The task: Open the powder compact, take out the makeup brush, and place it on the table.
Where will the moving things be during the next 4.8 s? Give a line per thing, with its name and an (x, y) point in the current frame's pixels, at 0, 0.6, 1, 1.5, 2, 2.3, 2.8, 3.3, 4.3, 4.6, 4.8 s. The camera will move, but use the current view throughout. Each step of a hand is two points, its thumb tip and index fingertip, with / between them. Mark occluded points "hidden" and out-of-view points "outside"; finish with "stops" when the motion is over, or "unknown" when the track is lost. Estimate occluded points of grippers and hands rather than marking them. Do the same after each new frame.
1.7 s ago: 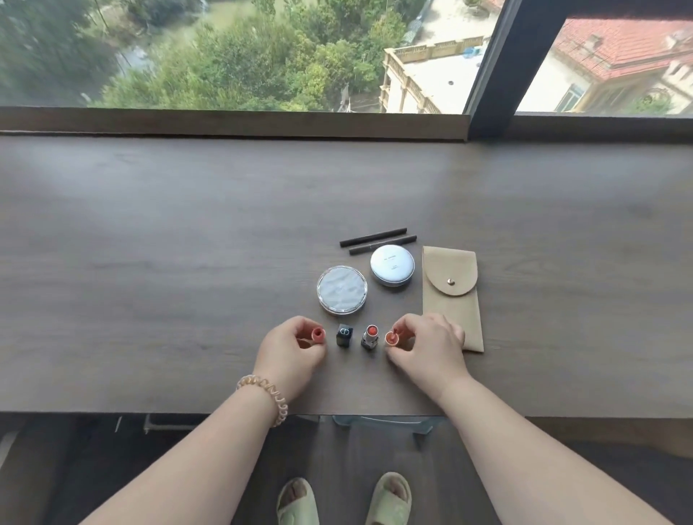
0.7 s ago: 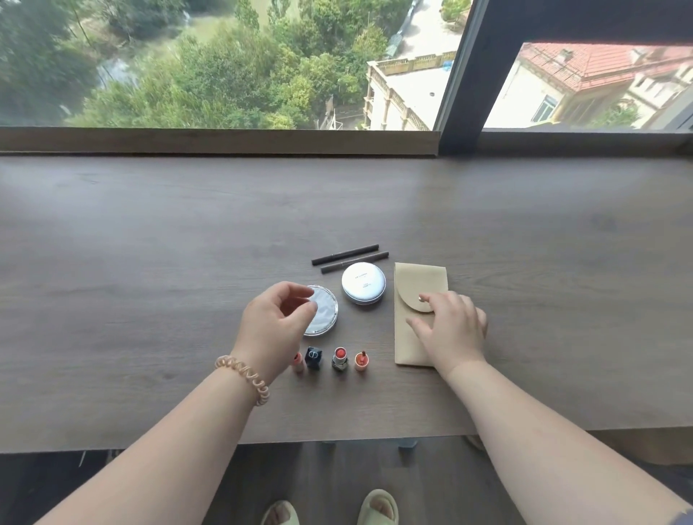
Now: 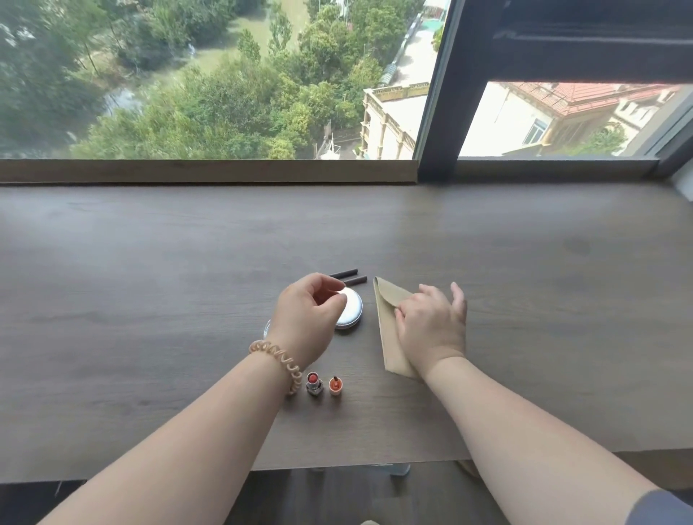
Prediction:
silver powder compact: (348, 308) (344, 304) (341, 283) (327, 244) (303, 233) (318, 244) (331, 273) (345, 329) (342, 335) stops
clear-lidded compact with black puff: (291, 339) (291, 339) (291, 339) (291, 339) (291, 339) (291, 339) (291, 339) (288, 334) (246, 260) (214, 233) (208, 233)
beige brush pouch: (396, 328) (384, 349) stops
left hand: (341, 295)/(346, 289) (340, 313)/(329, 292) (353, 302)/(339, 264) (337, 248)/(340, 237) (313, 239)/(328, 235) (308, 264)/(338, 238) (320, 306)/(348, 261) (296, 328)/(270, 293) (245, 264)/(247, 234) (240, 229)/(267, 239) (240, 237)/(266, 232)
right hand: (404, 321)/(406, 325) (351, 327)/(349, 308) (348, 295)/(346, 268) (332, 247)/(320, 240) (310, 240)/(305, 223) (361, 184)/(367, 232) (355, 204)/(360, 239) (368, 288)/(365, 296) (241, 263)/(245, 246) (232, 238)/(236, 226) (232, 232)/(231, 224)

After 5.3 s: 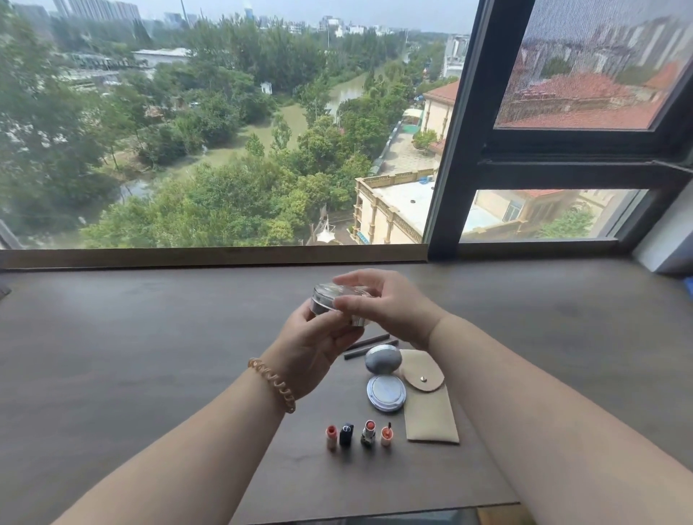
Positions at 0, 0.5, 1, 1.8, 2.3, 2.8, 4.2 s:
clear-lidded compact with black puff: (340, 303) (342, 327) (341, 352) (328, 387) (330, 395) stops
pair of dark makeup pencils: (368, 345) (368, 345) (368, 345) (368, 345) (368, 345) (370, 339) (402, 306)
left hand: (352, 314)/(362, 296) (352, 348)/(360, 311) (345, 361)/(336, 328) (330, 400)/(323, 370) (331, 403)/(323, 374) (337, 347)/(327, 325) (370, 325)/(373, 341)
right hand: (334, 301)/(331, 282) (337, 305)/(332, 296) (339, 293)/(350, 325) (397, 325)/(399, 345) (410, 325)/(403, 333) (385, 333)/(380, 325) (404, 296)/(404, 296)

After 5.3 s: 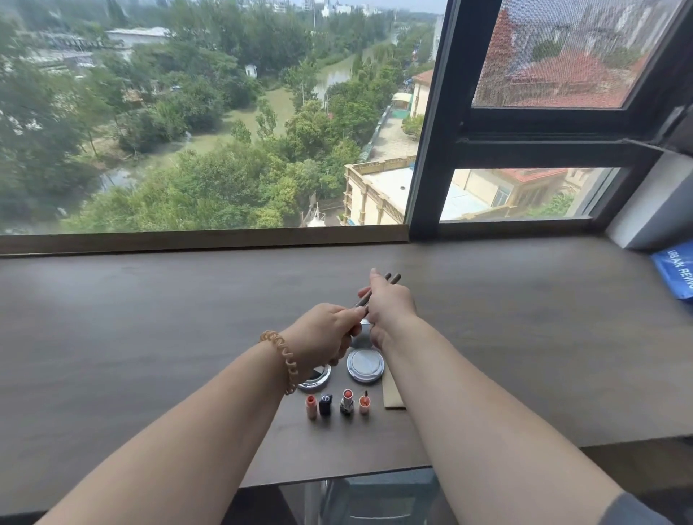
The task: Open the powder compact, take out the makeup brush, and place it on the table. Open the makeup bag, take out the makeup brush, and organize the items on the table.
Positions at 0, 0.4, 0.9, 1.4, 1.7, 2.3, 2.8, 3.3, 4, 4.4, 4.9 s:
pair of dark makeup pencils: (375, 291) (374, 293) (470, 283) (276, 332) (252, 371) (259, 366) (263, 369) (275, 385) stops
pair of dark pencil caps: hidden hidden (292, 324) (231, 362) (208, 382) (239, 371) (247, 374) (252, 377) (258, 381) stops
beige brush pouch: (391, 386) (391, 386) (391, 386) (391, 386) (391, 386) (391, 386) (391, 386) (391, 386) (410, 363) (409, 363) (426, 361)
left hand: (364, 308)/(356, 334) (362, 307)/(356, 336) (296, 316)/(299, 337) (244, 363)/(251, 369) (221, 383)/(227, 388) (247, 375)/(247, 383) (256, 377)/(245, 384) (270, 336)/(263, 327) (411, 378)/(410, 373) (415, 393)/(409, 378) (423, 376)/(413, 352)
right hand: (373, 271)/(361, 296) (372, 275)/(362, 295) (468, 262)/(454, 278) (260, 326)/(261, 315) (271, 388)/(259, 381) (260, 382)/(256, 361) (263, 388)/(259, 368) (308, 339)/(304, 337) (426, 350)/(410, 340) (421, 346)/(412, 348) (433, 355)/(438, 355)

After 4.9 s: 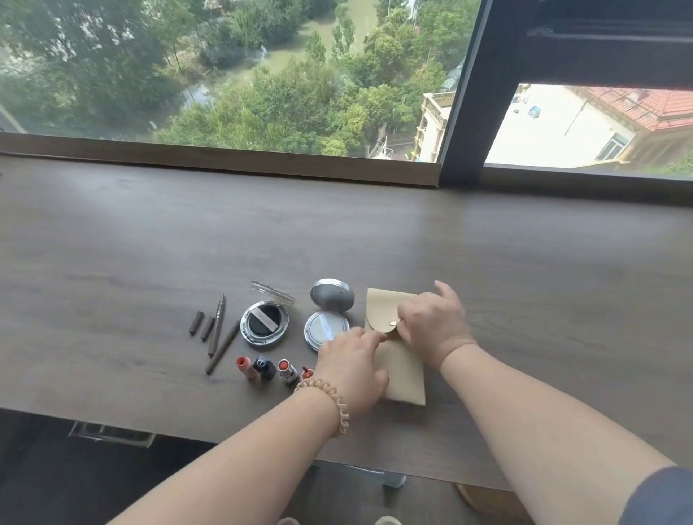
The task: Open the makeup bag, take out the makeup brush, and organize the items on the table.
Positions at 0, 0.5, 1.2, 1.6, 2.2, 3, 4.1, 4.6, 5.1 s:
beige brush pouch: (395, 345) (390, 293) (326, 302) (316, 314) (322, 315) (343, 317) (358, 333) (384, 381) (397, 377)
bunch of makeup brushes: hidden hidden (393, 232) (389, 239) (383, 249) (401, 235) (398, 258) (422, 288) (404, 298)
left hand: (383, 363)/(384, 330) (400, 300)/(413, 273) (325, 322)/(346, 285) (318, 326)/(341, 288) (319, 341)/(351, 273) (358, 322)/(373, 285) (367, 333)/(378, 310) (401, 384)/(415, 337) (407, 382)/(413, 336)
right hand: (411, 338)/(415, 340) (402, 271)/(394, 247) (402, 176)/(382, 188) (310, 228)/(371, 249) (312, 199)/(380, 224) (407, 175)/(428, 210) (413, 233)/(415, 245) (389, 231)/(417, 254) (413, 330)/(403, 335)

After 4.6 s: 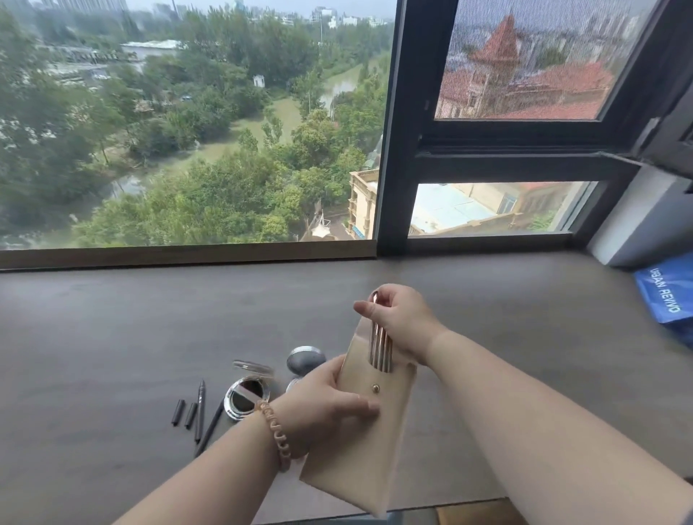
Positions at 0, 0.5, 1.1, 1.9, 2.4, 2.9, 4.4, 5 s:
pink lip gloss tube: (238, 444) (238, 444) (238, 444) (238, 444) (238, 444) (236, 443) (151, 428) (111, 430)
black lipstick cap: (255, 441) (255, 441) (255, 441) (255, 441) (255, 441) (252, 442) (166, 417) (125, 421)
red lipstick in silver tube: (277, 439) (277, 439) (277, 439) (277, 439) (277, 439) (273, 440) (198, 417) (142, 394)
peach lip gloss applicator cap: (297, 443) (297, 443) (297, 443) (297, 443) (297, 443) (295, 442) (222, 422) (162, 401)
bunch of makeup brushes: (380, 341) (368, 352) (362, 369) stops
left hand: (378, 409)/(382, 377) (383, 415)/(380, 380) (374, 433)/(361, 424) (352, 402)/(343, 391) (203, 417)/(203, 413) (249, 455)/(240, 424) (179, 423)/(166, 423) (135, 428)/(125, 424)
right hand: (351, 303)/(372, 316) (379, 376)/(373, 382) (378, 386)/(384, 378) (378, 390)/(370, 372) (298, 430)/(301, 400) (274, 463)/(291, 429) (193, 431)/(203, 419) (141, 401)/(150, 393)

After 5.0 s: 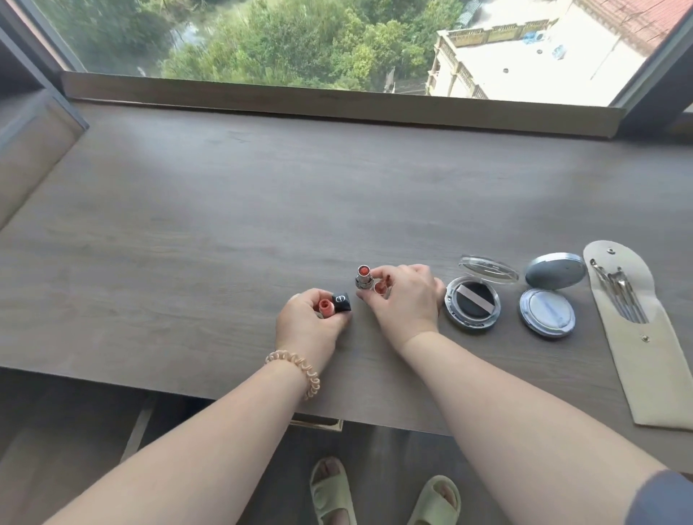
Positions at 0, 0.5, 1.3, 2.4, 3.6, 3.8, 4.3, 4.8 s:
pink lip gloss tube: (326, 308) (351, 312) (366, 316) stops
black lipstick cap: (341, 302) (367, 308) (379, 309) stops
pair of dark makeup pencils: (417, 311) (417, 311) (417, 311) (444, 335) (453, 363) (481, 369) (610, 329) (601, 325)
pair of dark pencil caps: (402, 304) (402, 304) (402, 304) (412, 320) (420, 332) (426, 329) (591, 331) (573, 327)
left hand: (354, 311)/(343, 306) (370, 314)/(362, 306) (387, 326)/(368, 300) (422, 334)/(404, 333) (420, 338)/(405, 342) (434, 330)/(418, 341) (598, 343)/(589, 357) (599, 330)/(576, 346)
right hand: (358, 284)/(365, 276) (371, 292)/(377, 282) (394, 345)/(400, 313) (444, 355)/(475, 355) (481, 390)/(484, 390) (512, 400)/(515, 401) (622, 363)/(638, 379) (611, 343)/(627, 360)

